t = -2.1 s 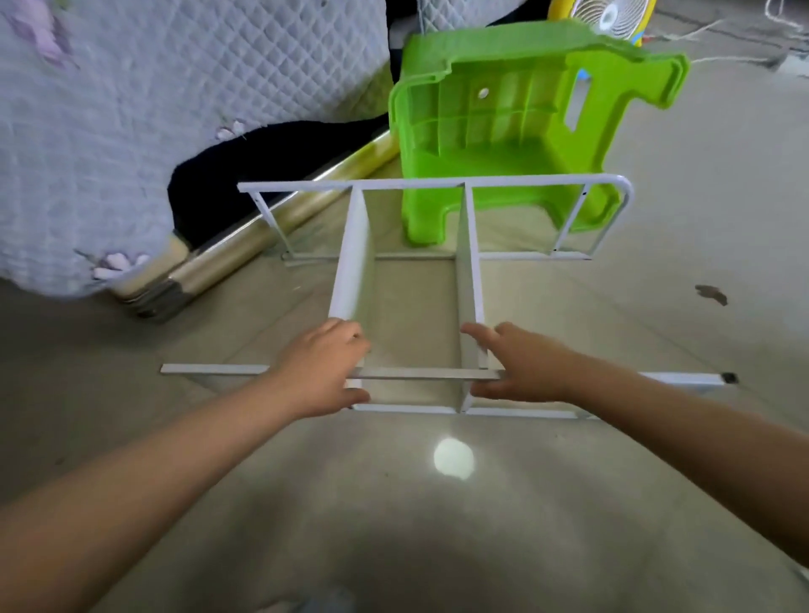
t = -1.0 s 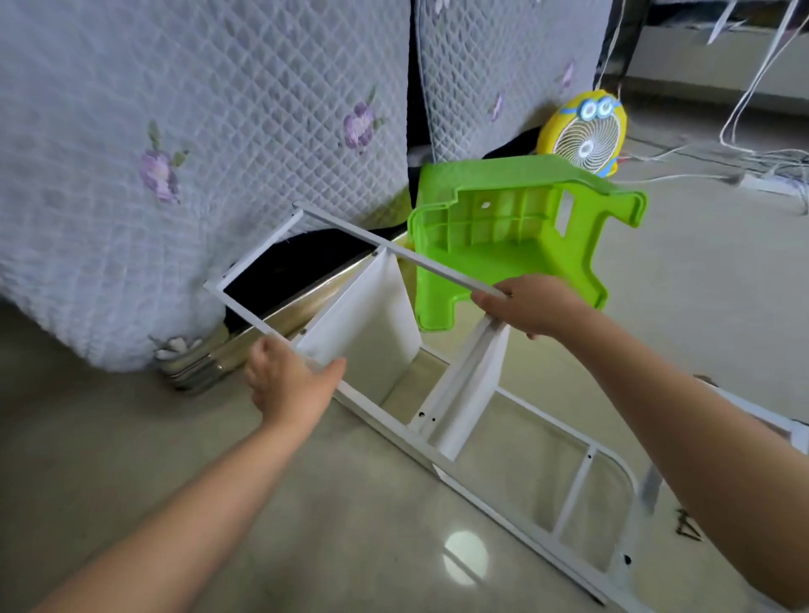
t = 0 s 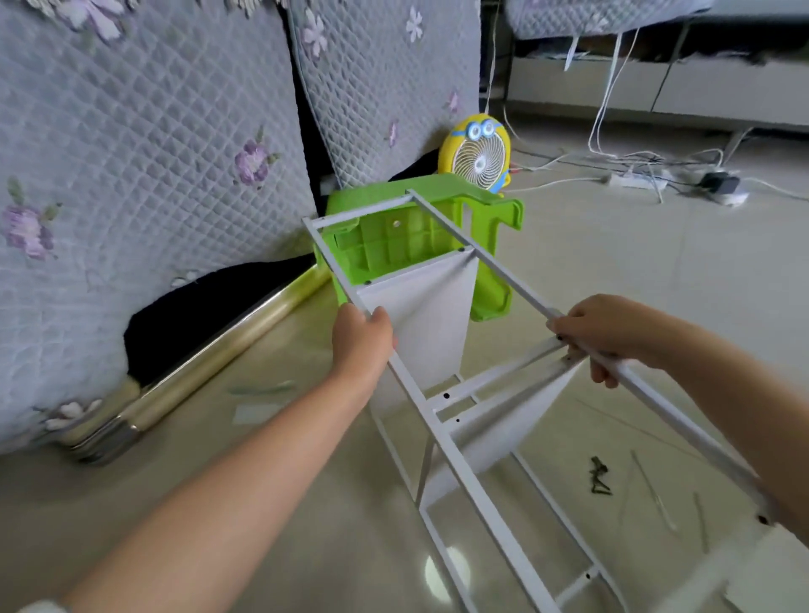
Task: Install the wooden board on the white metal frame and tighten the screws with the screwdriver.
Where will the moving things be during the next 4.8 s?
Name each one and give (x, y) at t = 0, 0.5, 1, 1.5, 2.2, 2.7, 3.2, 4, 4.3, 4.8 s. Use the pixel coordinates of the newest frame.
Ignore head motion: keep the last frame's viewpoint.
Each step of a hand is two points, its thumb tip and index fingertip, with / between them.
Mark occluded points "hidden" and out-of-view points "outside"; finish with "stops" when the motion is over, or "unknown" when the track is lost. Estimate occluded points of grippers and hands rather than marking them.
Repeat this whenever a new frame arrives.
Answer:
white metal rack frame with boards: (474, 398) (482, 381) (482, 378) (475, 374) (478, 382) (493, 380) (495, 381) (506, 387) (504, 389) (515, 386)
left hand: (371, 308)/(374, 317) (419, 276)/(381, 263) (436, 331)/(418, 310) (439, 365)/(430, 348) (434, 362)/(426, 356) (489, 344)/(473, 351) (511, 342)/(486, 338) (496, 353)/(492, 352) (500, 345)/(499, 347) (503, 345)/(516, 340)
right hand: (547, 326)/(568, 349) (558, 315)/(550, 336) (535, 308)/(544, 338) (534, 298)/(541, 329) (543, 315)/(541, 336) (558, 337)/(552, 341) (562, 351)/(556, 349) (557, 351)/(555, 351) (555, 357)/(562, 358) (615, 383)/(612, 398)

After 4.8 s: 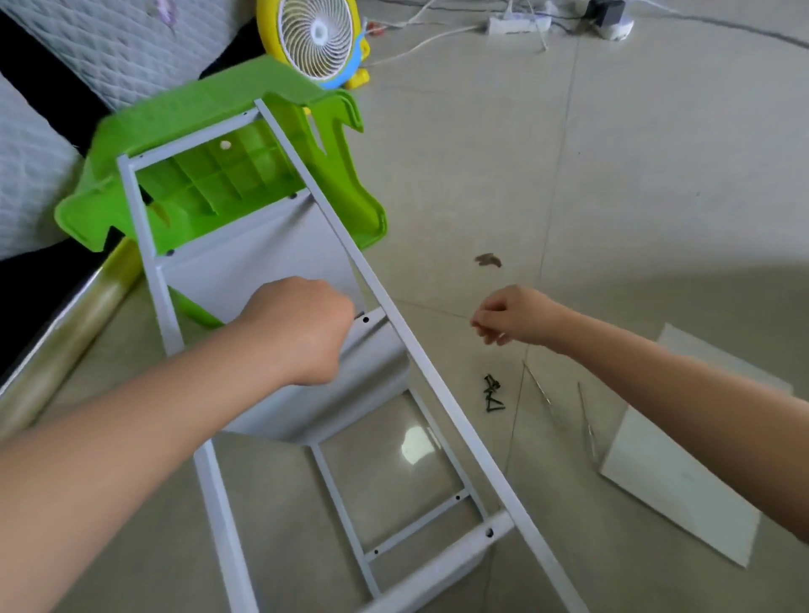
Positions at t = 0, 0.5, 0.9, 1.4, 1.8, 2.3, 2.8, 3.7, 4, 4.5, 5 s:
white metal rack frame with boards: (335, 386) (334, 356) (335, 361) (337, 382) (339, 393) (338, 391) (335, 403) (344, 409) (345, 411) (350, 407) (341, 414)
black screw: hidden (480, 377) (476, 359) (451, 334) (413, 298) (405, 297) (406, 314) (415, 312) (418, 306) (427, 296) (415, 320)
left hand: (317, 330)/(319, 331) (356, 332)/(332, 330) (349, 348)/(322, 358) (366, 332)/(346, 332) (364, 330)/(335, 334) (360, 329)/(341, 329) (359, 333)/(327, 353) (366, 337)/(346, 343) (367, 339)/(339, 346) (363, 338)/(344, 349) (364, 339)/(338, 346)
right hand: (476, 316)/(476, 333) (481, 374)/(485, 377) (477, 357)/(479, 364) (443, 293)/(438, 309) (413, 304)/(403, 315) (411, 302)/(395, 322) (405, 320)/(392, 336) (414, 318)/(404, 335) (421, 312)/(408, 333) (428, 304)/(422, 325) (407, 316)/(418, 323)

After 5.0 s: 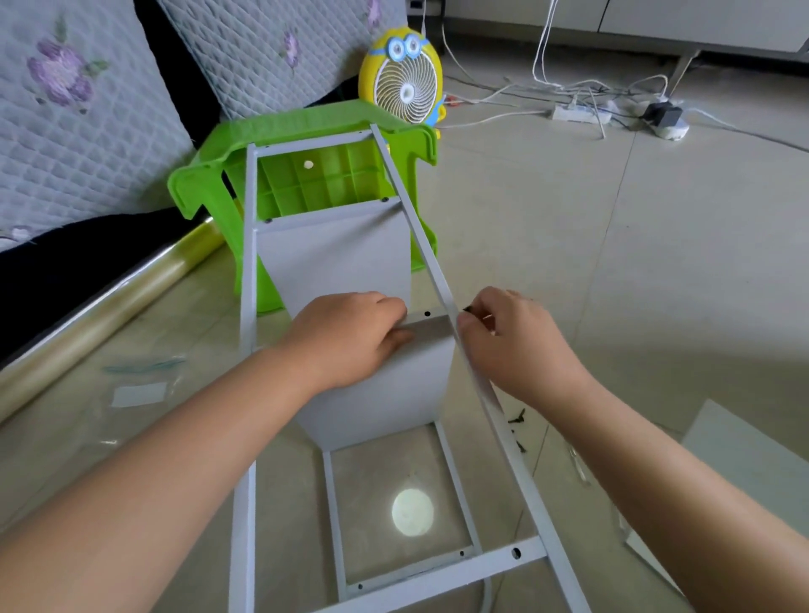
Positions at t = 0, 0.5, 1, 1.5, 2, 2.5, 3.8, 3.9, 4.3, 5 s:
white metal rack frame with boards: (379, 386) (361, 375) (367, 377) (372, 369) (376, 373) (377, 372) (379, 366) stops
black screw: (468, 310) (452, 315) (458, 306) (460, 307) (463, 282) (434, 305) stops
left hand: (416, 319)/(389, 322) (264, 350)/(256, 310) (252, 349)/(267, 343) (367, 326)/(351, 331) (368, 323)/(350, 336) (360, 322)/(359, 325) (339, 396)/(350, 370) (356, 338)/(362, 328) (352, 327)/(368, 318) (341, 338)/(365, 323)
right hand: (462, 302)/(469, 315) (457, 316)/(470, 328) (460, 323)/(465, 329) (461, 322)/(468, 331) (458, 281)/(457, 289) (445, 298)/(439, 301) (428, 297)/(414, 288) (428, 296)/(420, 291) (414, 294)/(430, 289) (433, 303)/(426, 297)

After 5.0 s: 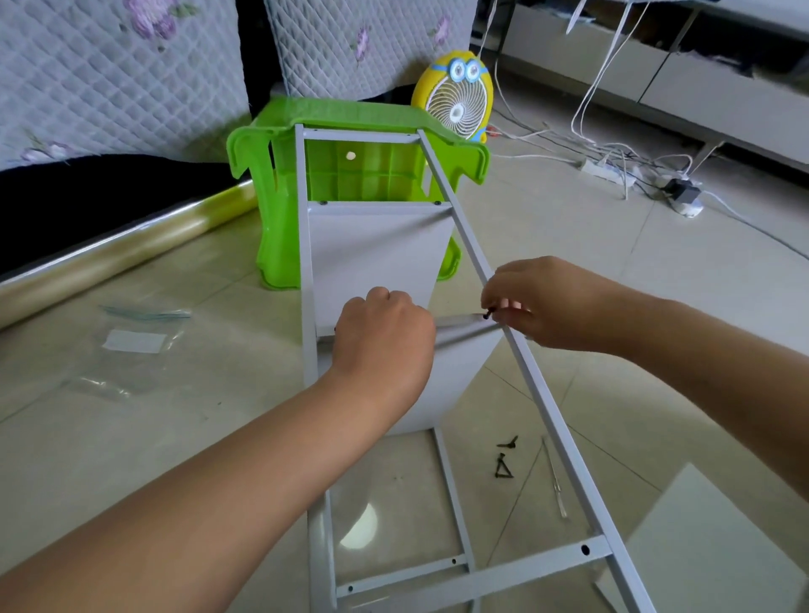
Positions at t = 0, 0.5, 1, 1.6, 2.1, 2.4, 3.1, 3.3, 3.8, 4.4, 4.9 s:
white metal rack frame with boards: (423, 360) (422, 369) (424, 371) (431, 384) (444, 383) (440, 383) (429, 377) (438, 384) (424, 381) (419, 388) (418, 378)
clear-handled screwdriver: (555, 480) (555, 480) (555, 480) (558, 475) (589, 380) (595, 313) (555, 300) (578, 283) (603, 258) (551, 260) (529, 260)
left hand: (391, 324)/(411, 316) (391, 321)/(409, 316) (412, 328)/(404, 314) (451, 329)/(440, 318) (464, 331)/(442, 334) (465, 335)/(445, 346) (467, 298)/(470, 296) (497, 305)/(480, 311) (473, 320)/(467, 306) (469, 318)/(462, 314) (465, 325)/(458, 319)
right hand: (485, 310)/(476, 304) (474, 289)/(502, 316) (571, 364)/(607, 407) (572, 504)/(563, 493) (577, 395)/(568, 399) (580, 342)/(576, 341) (579, 296)/(579, 293) (594, 265)/(607, 269) (604, 214)/(609, 227) (542, 222)/(541, 230) (496, 183)/(545, 211)

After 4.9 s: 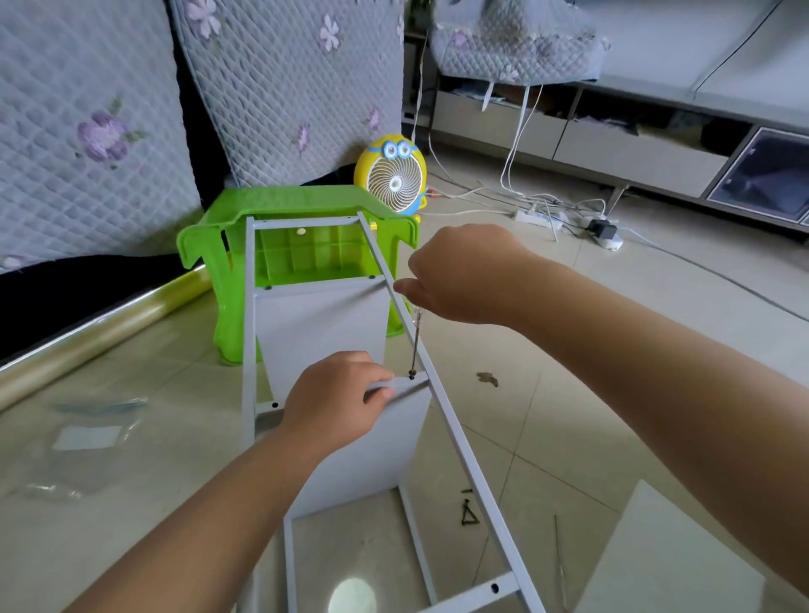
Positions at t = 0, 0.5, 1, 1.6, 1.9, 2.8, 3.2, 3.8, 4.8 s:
clear-handled screwdriver: (417, 329) (420, 329) (413, 336) (411, 335) (417, 338) (431, 338) (427, 332) (426, 343) (418, 349)
left hand: (390, 382)/(391, 376) (396, 370)/(398, 357) (392, 373)/(389, 369) (366, 380)/(351, 377) (367, 380)/(346, 377) (360, 375)/(338, 390) (364, 377)/(338, 386) (367, 379)/(345, 384) (366, 380)/(350, 374)
right hand: (388, 269)/(434, 284) (413, 295)/(422, 292) (405, 291)/(412, 282) (397, 300)/(446, 301) (414, 283)/(442, 297) (418, 287)/(454, 289) (422, 311)/(422, 299) (408, 290)/(417, 291) (399, 313)/(409, 297)

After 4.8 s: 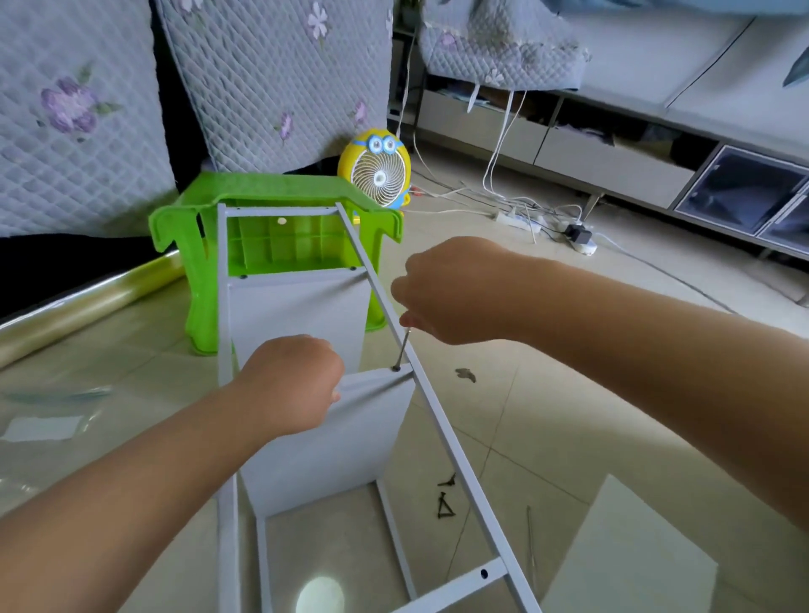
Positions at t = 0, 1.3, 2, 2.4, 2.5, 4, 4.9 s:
white metal rack frame with boards: (331, 427) (333, 429) (328, 431) (330, 428) (332, 426) (348, 428) (317, 428)
clear-handled screwdriver: (406, 337) (423, 340) (403, 358) (435, 349) (465, 333) hidden (471, 540)
black screw: hidden hidden hidden hidden hidden (450, 505) (279, 366)
left hand: (348, 372)/(331, 366) (344, 385)/(315, 382) (344, 382)/(313, 380) (346, 380)/(318, 379) (353, 375)/(319, 383) (440, 374)/(414, 391) (259, 397)/(246, 355)
right hand: (385, 302)/(395, 288) (423, 306)/(423, 305) (410, 319)/(417, 319) (429, 321)/(444, 309) (462, 314)/(481, 308) (454, 502)/(455, 508) (284, 364)/(286, 364)

